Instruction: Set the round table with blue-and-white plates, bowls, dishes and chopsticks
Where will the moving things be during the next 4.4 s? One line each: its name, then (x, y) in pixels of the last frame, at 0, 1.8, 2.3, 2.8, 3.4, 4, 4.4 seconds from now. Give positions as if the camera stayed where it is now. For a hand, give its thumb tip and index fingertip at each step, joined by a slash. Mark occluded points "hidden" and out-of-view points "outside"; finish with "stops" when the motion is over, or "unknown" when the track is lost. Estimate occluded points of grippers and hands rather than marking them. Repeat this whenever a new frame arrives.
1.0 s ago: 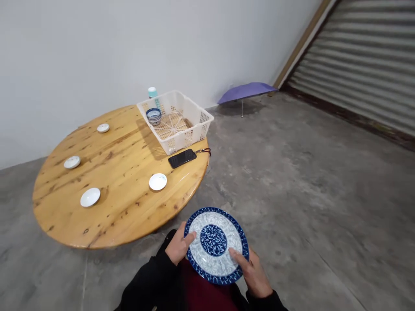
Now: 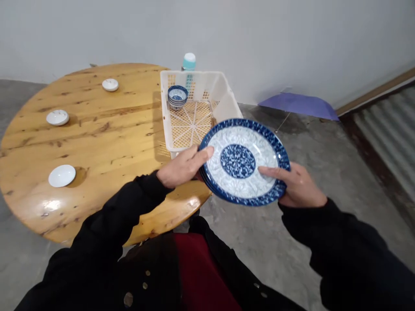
blue-and-white patterned plates: (241, 162) (189, 135) (189, 138) stops
left hand: (215, 148)/(210, 158) (185, 141)/(180, 140) unknown
right hand: (257, 168)/(255, 162) (197, 136)/(196, 132) unknown

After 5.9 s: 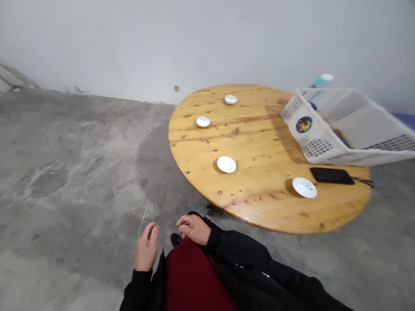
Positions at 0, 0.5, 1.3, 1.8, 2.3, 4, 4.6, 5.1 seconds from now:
small white dish: (231, 99) (231, 99) (231, 99) (231, 99) hidden (216, 134) (231, 160) (231, 160)
right hand: (180, 228)/(175, 228) (157, 177)/(153, 176) (180, 131)/(178, 135) (188, 120)/(184, 130) (194, 121)/(190, 130) (219, 135)/(220, 137) (235, 164)/(236, 165) (235, 164)/(238, 165)

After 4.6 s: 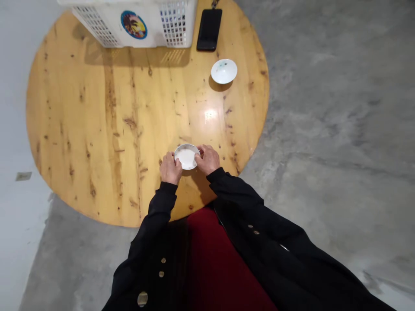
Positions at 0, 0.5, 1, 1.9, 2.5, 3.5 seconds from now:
small white dish: (187, 156) (185, 155) (185, 158) (299, 172) (346, 148) (257, 54)
left hand: (175, 160)/(175, 158) (174, 160)/(173, 154) (175, 159)/(176, 161) (283, 171)/(282, 171) (331, 148)/(321, 150) (249, 63)/(248, 69)
right hand: (196, 155)/(194, 151) (195, 154)/(193, 148) (194, 159)/(193, 160) (313, 175)/(296, 169) (360, 145)/(337, 147) (265, 47)/(252, 56)

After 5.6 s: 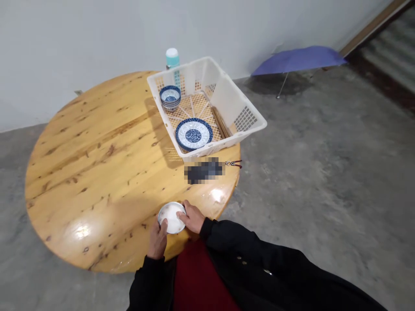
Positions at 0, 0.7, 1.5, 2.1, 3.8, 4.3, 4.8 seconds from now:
small white dish: (172, 217) (193, 216) (227, 204) (255, 178) (194, 94) (196, 92) (199, 90)
right hand: (178, 212)/(179, 209) (199, 215)/(197, 209) (238, 202)/(231, 195) (266, 170)/(255, 168) unknown

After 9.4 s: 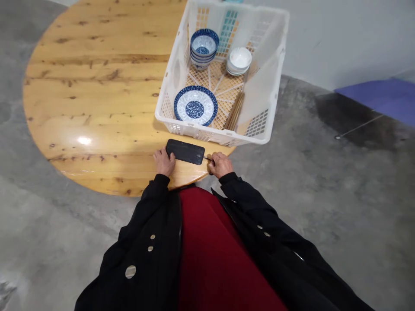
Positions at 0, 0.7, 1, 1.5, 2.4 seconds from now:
left hand: (171, 154)/(166, 148) (173, 155)/(167, 149) (174, 155)/(168, 150) (159, 165)/(155, 159) unknown
right hand: (212, 163)/(209, 160) (213, 163)/(212, 162) (213, 163)/(212, 162) (221, 170)/(222, 168) (206, 184)/(202, 184)

